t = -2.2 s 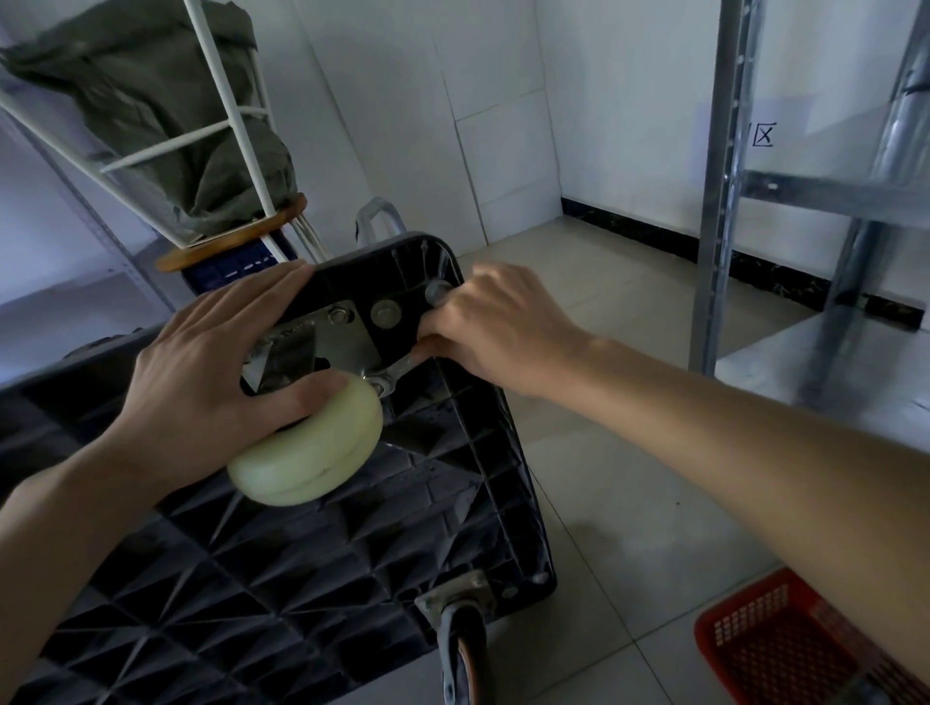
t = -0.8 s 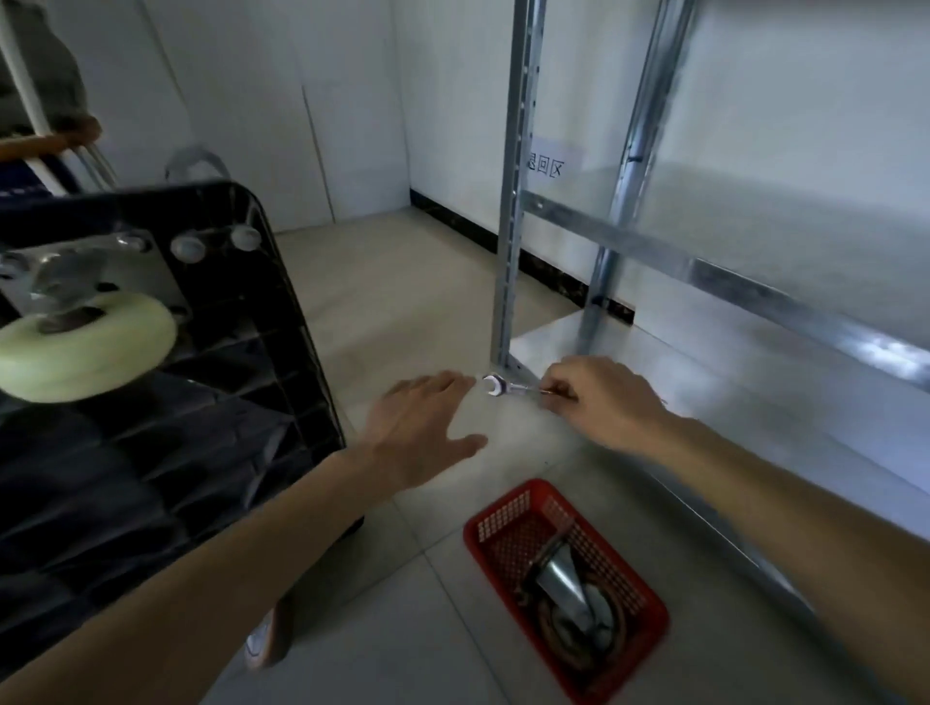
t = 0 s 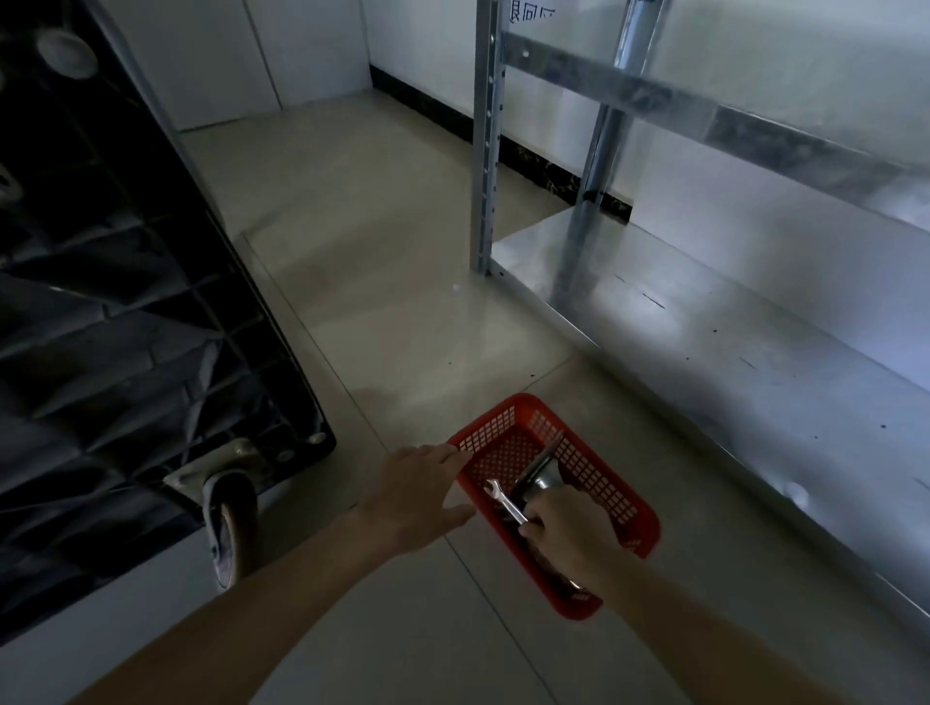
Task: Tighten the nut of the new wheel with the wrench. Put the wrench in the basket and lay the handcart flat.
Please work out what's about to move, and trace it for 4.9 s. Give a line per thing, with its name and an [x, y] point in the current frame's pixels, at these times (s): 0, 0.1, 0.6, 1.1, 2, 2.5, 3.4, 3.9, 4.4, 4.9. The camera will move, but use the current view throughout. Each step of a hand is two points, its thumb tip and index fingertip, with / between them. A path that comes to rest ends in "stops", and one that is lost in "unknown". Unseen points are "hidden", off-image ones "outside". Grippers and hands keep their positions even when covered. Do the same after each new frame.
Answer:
silver wrench: [519, 516] [512, 519] [523, 542] [526, 553] hidden hidden hidden hidden hidden hidden
black platform handcart with grey handle: [116, 349] [116, 349] [116, 349] [116, 349] [116, 349] [116, 349] outside outside outside outside
left hand: [481, 498]/[471, 439] [480, 503]/[471, 442] [471, 501]/[463, 440] [460, 432]/[445, 356] unknown
right hand: [520, 518]/[532, 524] [518, 519]/[529, 527] [517, 517]/[523, 528] [502, 423]/[503, 364] outside outside outside outside outside outside

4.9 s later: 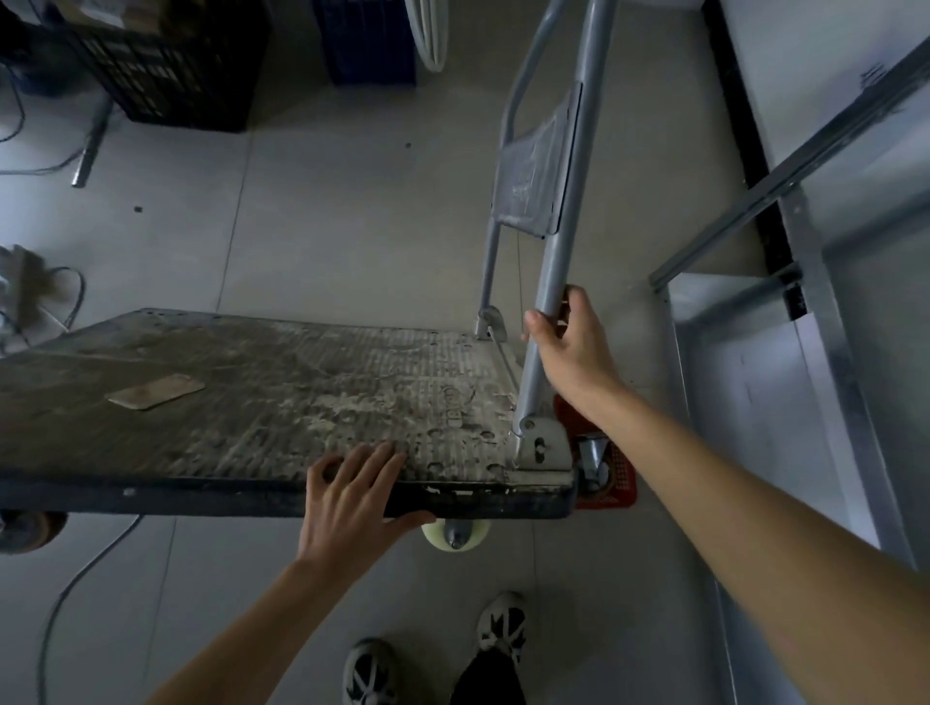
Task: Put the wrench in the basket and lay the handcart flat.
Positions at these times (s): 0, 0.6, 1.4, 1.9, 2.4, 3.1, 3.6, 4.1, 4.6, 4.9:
black platform handcart with grey handle: [276, 407] [258, 461] [274, 526] [301, 592] [286, 588] outside outside outside outside outside
left hand: [429, 511]/[395, 459] [427, 608]/[386, 547] outside/[391, 645] outside/[411, 671] outside/[391, 688] outside unknown
right hand: [533, 307]/[545, 297] [574, 320]/[592, 332] [567, 655]/[586, 631] outside outside unknown

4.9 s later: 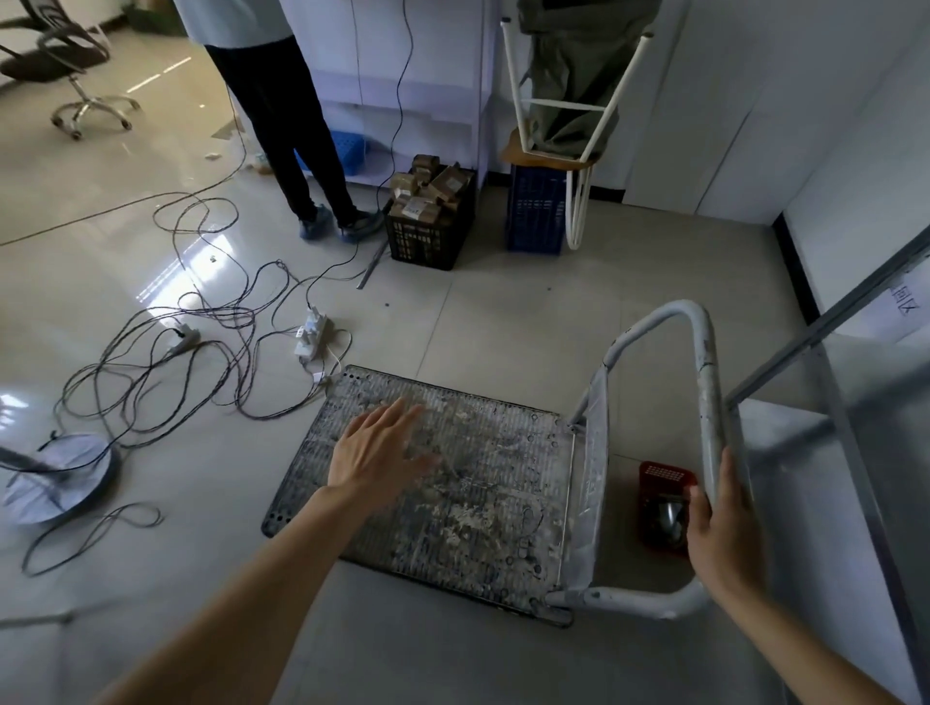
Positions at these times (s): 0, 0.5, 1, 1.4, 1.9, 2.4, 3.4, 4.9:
black platform handcart with grey handle: [433, 488] [330, 475] [322, 469] [385, 483] [500, 509] [566, 527] [347, 492] [416, 499]
left hand: [442, 449]/[421, 393] [343, 435]/[332, 382] [342, 436]/[333, 383] [420, 454]/[406, 397] [541, 477]/[519, 415] [570, 491]/[543, 427] [333, 472]/[324, 416] [426, 473]/[412, 409]
right hand: [693, 488]/[728, 450] [572, 493]/[616, 457] [565, 501]/[603, 465] [644, 503]/[682, 467] [800, 528]/[835, 488] [925, 558]/outside [607, 480]/[642, 436] [686, 494]/[722, 452]

